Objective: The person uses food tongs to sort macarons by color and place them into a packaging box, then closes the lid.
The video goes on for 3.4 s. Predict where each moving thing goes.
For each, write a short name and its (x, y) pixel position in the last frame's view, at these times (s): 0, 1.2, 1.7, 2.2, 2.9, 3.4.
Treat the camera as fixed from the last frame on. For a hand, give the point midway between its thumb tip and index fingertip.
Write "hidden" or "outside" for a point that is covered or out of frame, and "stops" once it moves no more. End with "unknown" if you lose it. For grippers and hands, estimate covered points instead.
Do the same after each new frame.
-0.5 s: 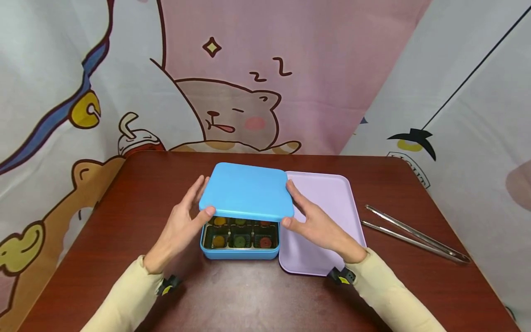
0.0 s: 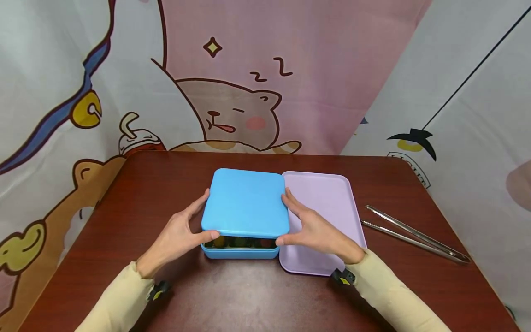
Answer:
blue box lid: (246, 203) (241, 215) stops
left hand: (220, 212) (217, 227) (216, 230) (217, 231) (230, 204) unknown
right hand: (285, 217) (277, 228) (277, 231) (276, 232) (275, 212) (275, 213)

